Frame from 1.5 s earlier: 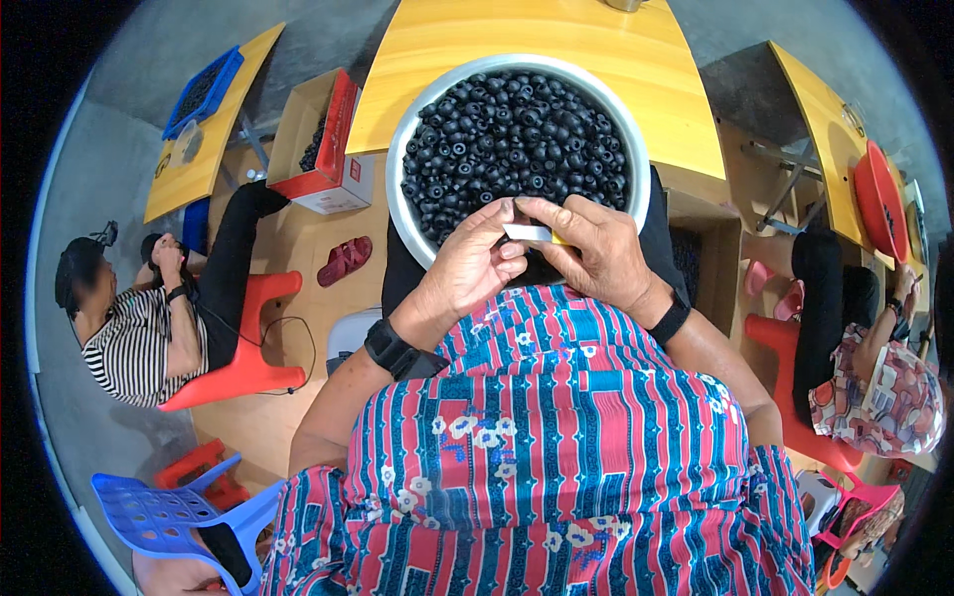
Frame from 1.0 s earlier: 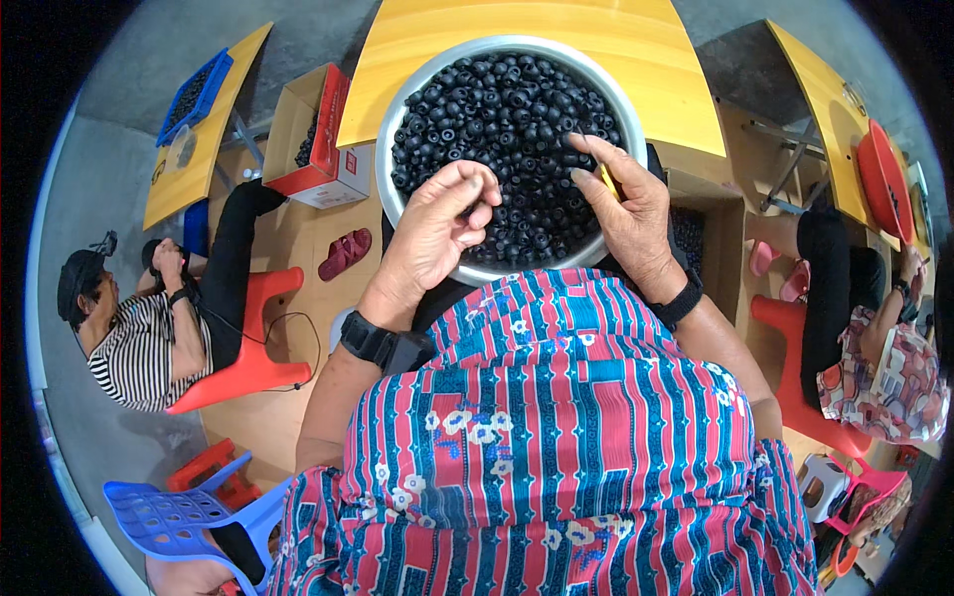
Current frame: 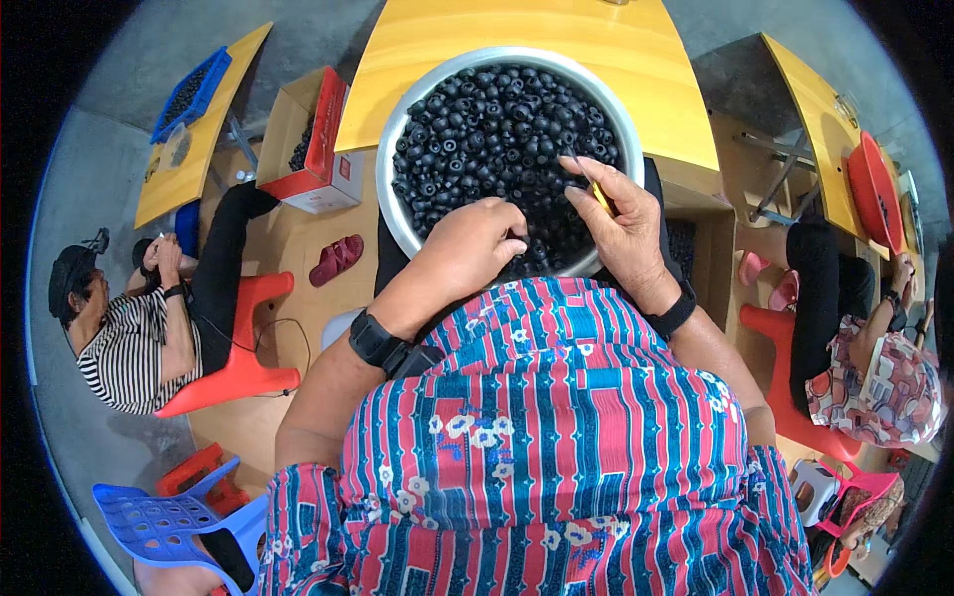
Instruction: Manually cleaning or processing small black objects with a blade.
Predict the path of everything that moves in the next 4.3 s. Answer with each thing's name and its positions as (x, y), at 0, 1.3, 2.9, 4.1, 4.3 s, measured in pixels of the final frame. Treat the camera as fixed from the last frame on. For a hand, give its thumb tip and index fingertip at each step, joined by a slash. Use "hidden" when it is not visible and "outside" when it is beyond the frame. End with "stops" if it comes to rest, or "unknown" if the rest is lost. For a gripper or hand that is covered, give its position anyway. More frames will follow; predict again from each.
small yellow-handled knife: (595, 189) (540, 218) (563, 190) (542, 232) (543, 230)
small black beads: (520, 240) (515, 207) (517, 208) (505, 232) (503, 232)
left hand: (522, 248)/(520, 233) (499, 198)/(516, 210) (506, 199)/(524, 211) stops
right hand: (570, 195)/(569, 163) (534, 230)/(548, 220) (554, 206)/(550, 184) (532, 248)/(521, 200) (535, 247)/(525, 200)

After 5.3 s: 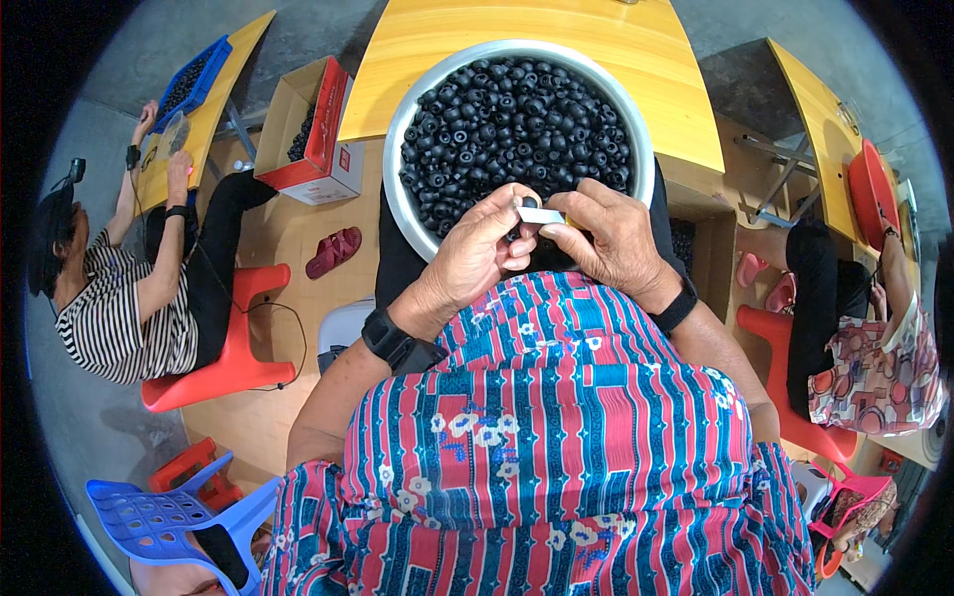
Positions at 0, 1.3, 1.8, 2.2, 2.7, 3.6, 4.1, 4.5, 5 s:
small yellow-handled knife: (555, 218) (547, 231) (575, 210) (573, 202) (568, 205) (557, 222) (556, 220) (557, 220) (579, 199)
small black beads: hidden (508, 230) (526, 209) (545, 211) (545, 212) (526, 207) stops
right hand: (548, 234)/(558, 210) (551, 240)/(528, 199) (559, 221)/(555, 187) (548, 226)/(552, 195) (550, 224)/(546, 197) (551, 235)/(561, 217) (548, 233)/(561, 219) (549, 232)/(560, 217) (560, 215)/(552, 182)

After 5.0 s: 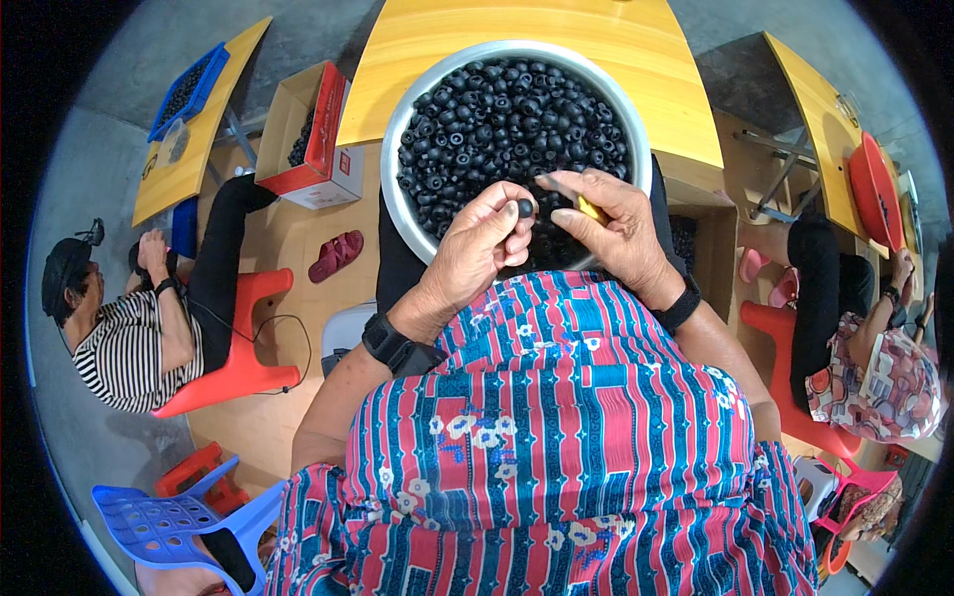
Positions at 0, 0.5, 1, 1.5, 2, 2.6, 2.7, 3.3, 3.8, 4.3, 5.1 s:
small yellow-handled knife: (577, 200) (546, 231) (630, 186) (619, 189) (611, 191) (583, 203) (577, 206) (580, 201) (555, 216) (555, 217) (567, 213)
small black beads: (523, 209) (506, 230) hidden hidden hidden hidden hidden hidden hidden hidden hidden
small black beads: hidden hidden hidden hidden (506, 187) (552, 207) (552, 207) (532, 206) (525, 203) (528, 205) (534, 210)
left hand: (512, 200)/(530, 207) (508, 204)/(526, 199) (522, 187)/(536, 189) (524, 181)/(528, 155) (538, 194)/(531, 182) (547, 201)/(539, 202) (546, 203)/(539, 204) (524, 200)/(538, 209) (517, 198)/(532, 209) (521, 202)/(534, 214) (526, 207)/(538, 214)
right hand: (558, 216)/(550, 183) (553, 242)/(523, 199) (601, 185)/(596, 162) (594, 188)/(588, 169) (585, 195)/(581, 172) (553, 220)/(554, 198) (553, 222)/(552, 194) (560, 222)/(561, 196) (554, 231)/(560, 216) (555, 228)/(560, 217) (548, 226)/(540, 195)

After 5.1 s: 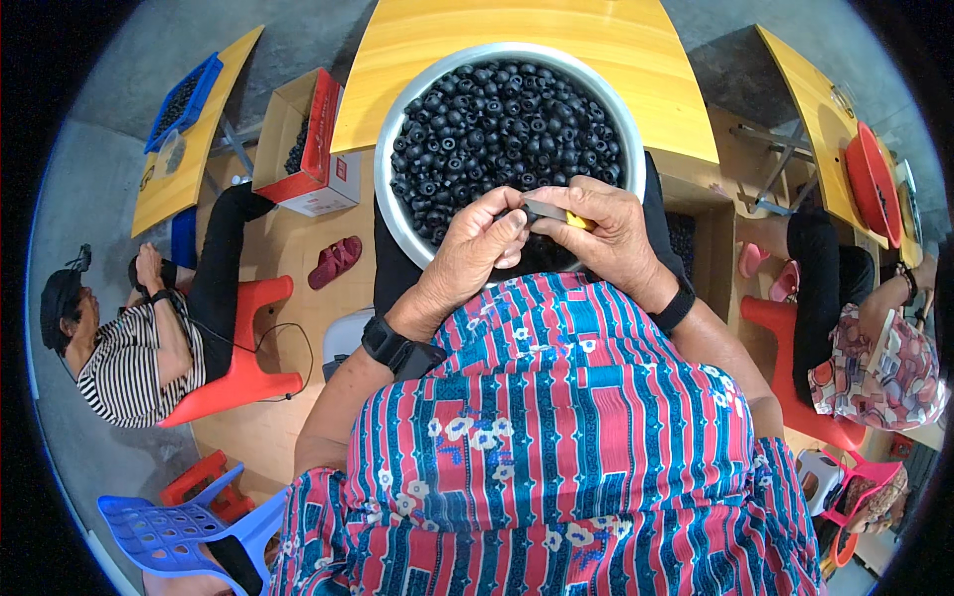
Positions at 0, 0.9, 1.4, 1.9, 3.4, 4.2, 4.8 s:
left hand: (519, 210)/(532, 217) (504, 197)/(523, 205) (512, 205)/(530, 212) stops
right hand: (542, 228)/(533, 198) (540, 238)/(553, 219) (542, 233)/(552, 215) (542, 232)/(552, 215) (540, 241)/(534, 202) stops

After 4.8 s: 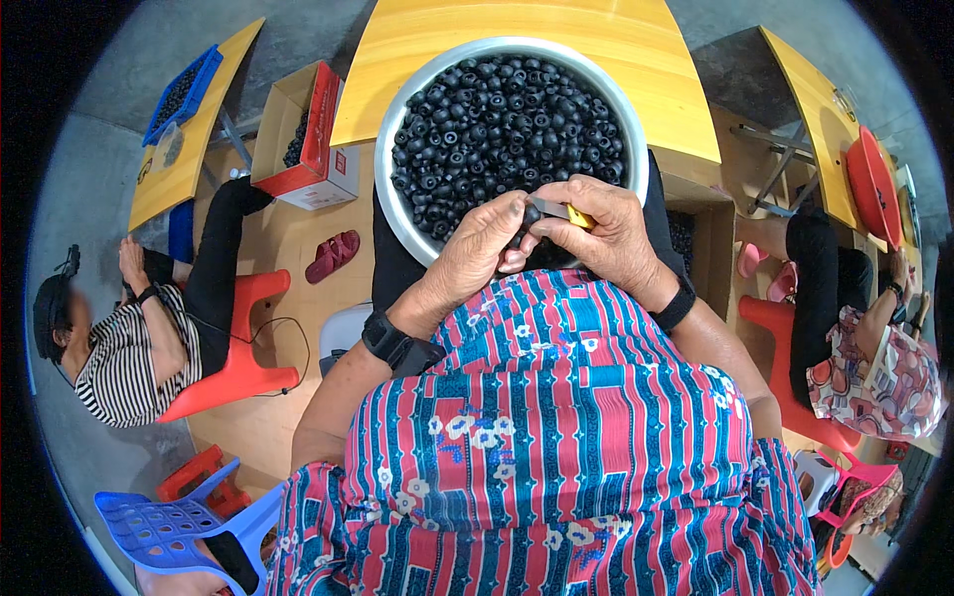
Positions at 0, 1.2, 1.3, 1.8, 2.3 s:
small yellow-handled knife: (563, 210) (549, 219) (549, 218) (557, 188) (568, 178)
small black beads: (529, 215) (519, 207) (519, 207) (517, 209) (501, 204)
right hand: (538, 230)/(539, 200) (542, 234)/(550, 214) (542, 233)/(549, 213) (556, 201)/(562, 192) (563, 194)/(569, 188)

